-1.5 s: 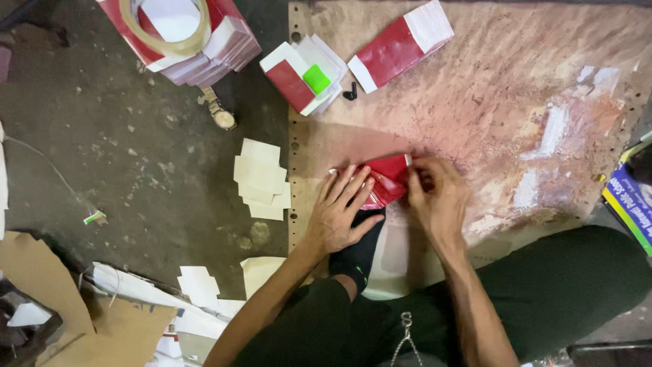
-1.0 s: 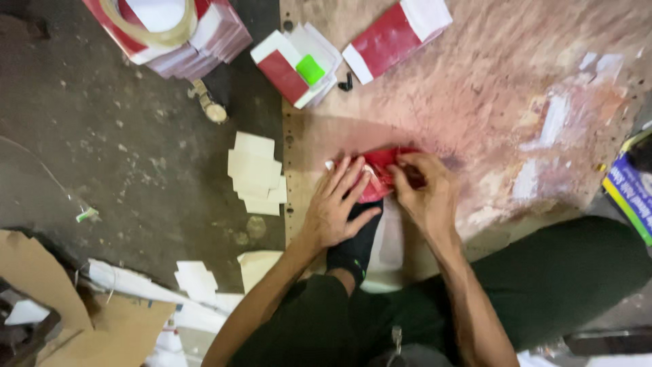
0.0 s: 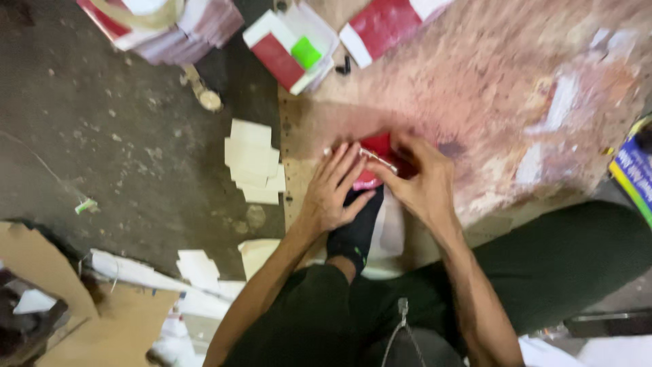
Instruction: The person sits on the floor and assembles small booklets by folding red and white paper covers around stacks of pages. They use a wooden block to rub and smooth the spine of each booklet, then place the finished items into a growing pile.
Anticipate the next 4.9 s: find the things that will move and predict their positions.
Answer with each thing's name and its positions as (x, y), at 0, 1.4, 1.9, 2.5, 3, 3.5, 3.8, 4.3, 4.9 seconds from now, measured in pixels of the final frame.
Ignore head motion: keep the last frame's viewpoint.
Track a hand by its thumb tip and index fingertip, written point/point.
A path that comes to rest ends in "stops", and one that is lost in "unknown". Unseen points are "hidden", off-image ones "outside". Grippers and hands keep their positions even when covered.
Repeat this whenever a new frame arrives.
left hand: (370, 191)/(362, 155) (367, 194)/(364, 160) (366, 194)/(359, 159) (368, 193)/(357, 157) (366, 193)/(357, 158) (365, 191)/(356, 158) (360, 189)/(355, 160) (354, 188)/(351, 161) (352, 186)/(350, 154)
right hand: (378, 164)/(400, 137) (378, 164)/(388, 157) (387, 152)/(398, 140) (380, 156)/(394, 136) (386, 152)/(395, 140) (372, 160)/(386, 140) (376, 157)/(387, 130) (368, 164)/(386, 139) (360, 171)/(381, 137)

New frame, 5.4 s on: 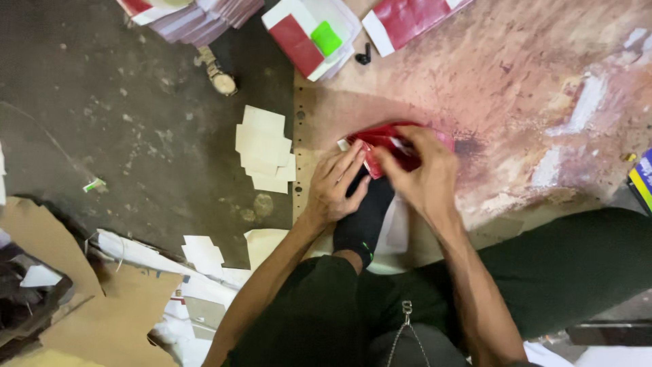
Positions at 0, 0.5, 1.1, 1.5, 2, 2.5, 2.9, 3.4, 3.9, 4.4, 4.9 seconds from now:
stack of folded red paper covers: (387, 147) (380, 152) (390, 157) (391, 154) (390, 150) (395, 150) (394, 146) (392, 145) (404, 138) (405, 142) (441, 147)
left hand: (365, 181)/(362, 154) (364, 183)/(362, 158) (359, 177)/(359, 153) (360, 175)/(362, 152) (357, 170)/(360, 148) (362, 175)/(373, 155) (353, 170)/(369, 158) (366, 163)/(364, 147) (395, 190)/(401, 149) (400, 202)/(403, 155) (415, 214)/(429, 166)
right hand: (383, 153)/(399, 135) (383, 151)/(399, 130) (393, 151)/(394, 140) (374, 159)/(396, 136) (375, 159)/(393, 133) (369, 167)/(387, 140) (380, 157)/(399, 133) (396, 145)/(402, 132) (404, 164)/(413, 143) (424, 157)/(436, 148) (443, 171)/(461, 152)

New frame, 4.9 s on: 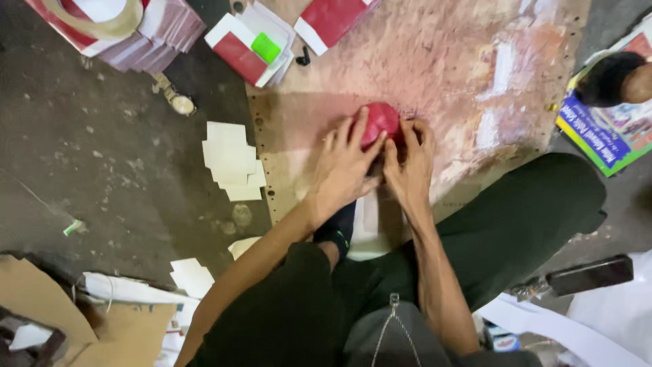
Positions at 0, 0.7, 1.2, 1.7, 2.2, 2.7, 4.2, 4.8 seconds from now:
stack of red and white paper covers: (335, 15) (358, 25) (357, 26) (350, 181) (353, 168) (360, 150) (347, 149) (341, 152)
left hand: (375, 196)/(377, 148) (344, 39)/(337, 4) (355, 45)/(335, 10) (348, 170)/(343, 147) (343, 172)/(339, 153) (343, 152)/(354, 131) (345, 185)/(341, 153) (348, 183)/(341, 150)
right hand: (392, 151)/(405, 131) (393, 65)/outside (419, 144)/(442, 119) (375, 177)/(375, 167) (356, 175)/(369, 179) (371, 190)/(374, 161) (367, 157)/(380, 136) (370, 141)/(375, 133)

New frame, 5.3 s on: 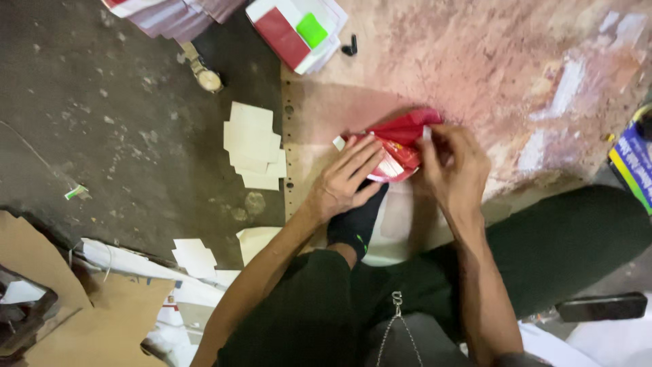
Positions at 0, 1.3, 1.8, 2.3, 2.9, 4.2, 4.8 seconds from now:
stack of red and white paper covers: (392, 151) (386, 155) (388, 155) (387, 150) (379, 166) (381, 165) (379, 154)
left hand: (383, 185)/(386, 152) (389, 188)/(384, 147) (383, 190)/(379, 153) (383, 194)/(378, 157) (371, 189)/(369, 155) stops
right hand: (425, 141)/(432, 129) (404, 153)/(419, 140) (398, 163)/(420, 137) (397, 160)/(418, 136) (399, 155)/(405, 142) (401, 153)/(403, 142) (389, 158)/(402, 139)

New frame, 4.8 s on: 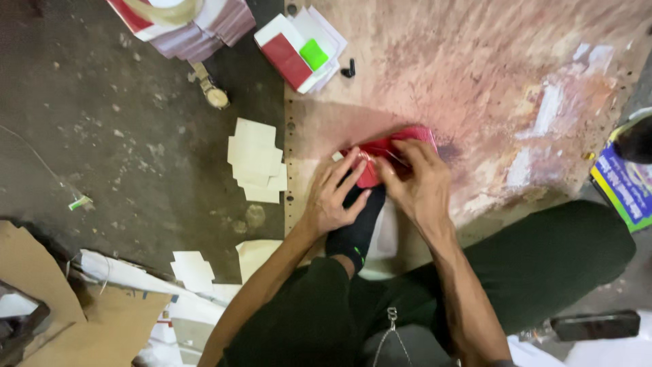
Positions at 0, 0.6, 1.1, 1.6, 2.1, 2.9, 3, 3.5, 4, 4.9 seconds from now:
stack of folded red paper covers: (416, 138) (416, 138) (416, 138) (416, 138) (416, 138) (416, 138) (416, 138) (416, 138) (416, 138) (413, 153)
stack of red and white paper covers: (373, 163) (371, 170) (369, 169) (371, 155) (373, 158) (373, 155) (371, 165) (370, 160) (372, 154) (386, 149)
left hand: (366, 197)/(362, 164) (364, 196)/(358, 165) (365, 195)/(355, 161) (361, 189)/(355, 162) (358, 192)/(356, 166) (353, 182)/(354, 161) (353, 183)/(354, 162) (352, 181)/(353, 162) (349, 174)/(344, 154) (384, 159)/(372, 131)
right hand: (382, 167)/(394, 149) (386, 162)/(391, 150) (385, 162)/(389, 149) (374, 165)/(388, 145) (365, 175)/(387, 143) (368, 164)/(382, 144) (386, 153)/(386, 143) (382, 151)/(384, 139) (369, 160)/(377, 154) (419, 160)/(447, 144)

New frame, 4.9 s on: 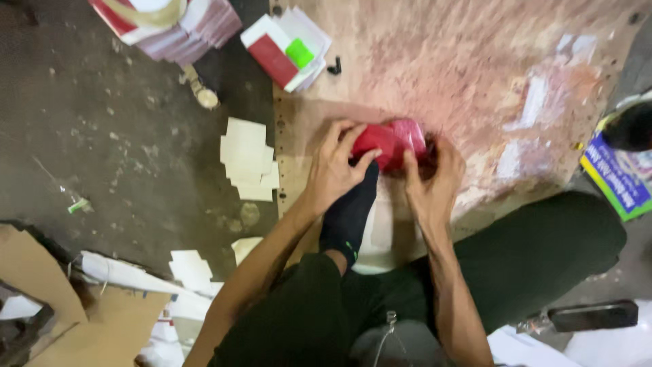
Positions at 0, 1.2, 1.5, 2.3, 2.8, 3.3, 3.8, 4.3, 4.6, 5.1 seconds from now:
stack of folded red paper covers: (390, 143) (376, 183) (366, 185) (387, 168) (378, 157) (383, 154) (380, 155) (390, 149) (378, 152) (408, 180)
left hand: (373, 154)/(360, 126) (381, 168)/(386, 154) (380, 175)/(389, 156) (380, 190)/(354, 127) (368, 151)/(366, 130) (364, 150)/(368, 135) (361, 142)/(359, 137) (368, 142)/(366, 117) (367, 145)/(366, 124) (388, 181)/(383, 159)
right hand: (409, 154)/(436, 137) (409, 136)/(403, 135) (415, 150)/(405, 134) (412, 180)/(426, 121) (347, 200)/(389, 135) (371, 185)/(381, 145) (377, 180)/(387, 133) (366, 175)/(417, 117) (386, 173)/(401, 131) (453, 144)/(421, 144)

